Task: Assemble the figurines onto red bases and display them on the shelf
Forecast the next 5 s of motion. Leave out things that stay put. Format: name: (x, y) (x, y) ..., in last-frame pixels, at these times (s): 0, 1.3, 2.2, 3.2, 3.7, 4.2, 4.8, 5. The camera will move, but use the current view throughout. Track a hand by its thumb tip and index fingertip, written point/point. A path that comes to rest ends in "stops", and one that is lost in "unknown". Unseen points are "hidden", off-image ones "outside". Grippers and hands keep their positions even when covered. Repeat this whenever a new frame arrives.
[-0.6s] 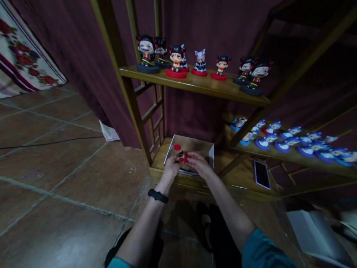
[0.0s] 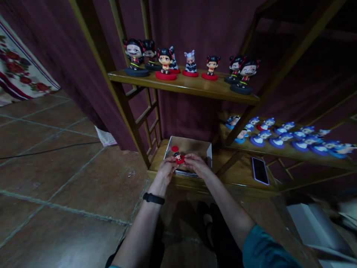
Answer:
small black-haired figurine on a red base: (178, 159) (180, 161) (190, 176) (194, 208) (192, 204) stops
left hand: (178, 165)/(176, 159) (182, 161)/(180, 158) (190, 176)/(188, 173) (196, 207)/(194, 204) (193, 206)/(193, 204) (191, 207)/(191, 202) (193, 209)/(191, 203) (193, 210)/(191, 203)
right hand: (185, 159)/(186, 158) (182, 162)/(183, 159) (191, 178)/(194, 174) (195, 208)/(196, 202) (196, 208)/(195, 199) (197, 211)/(195, 198) stops

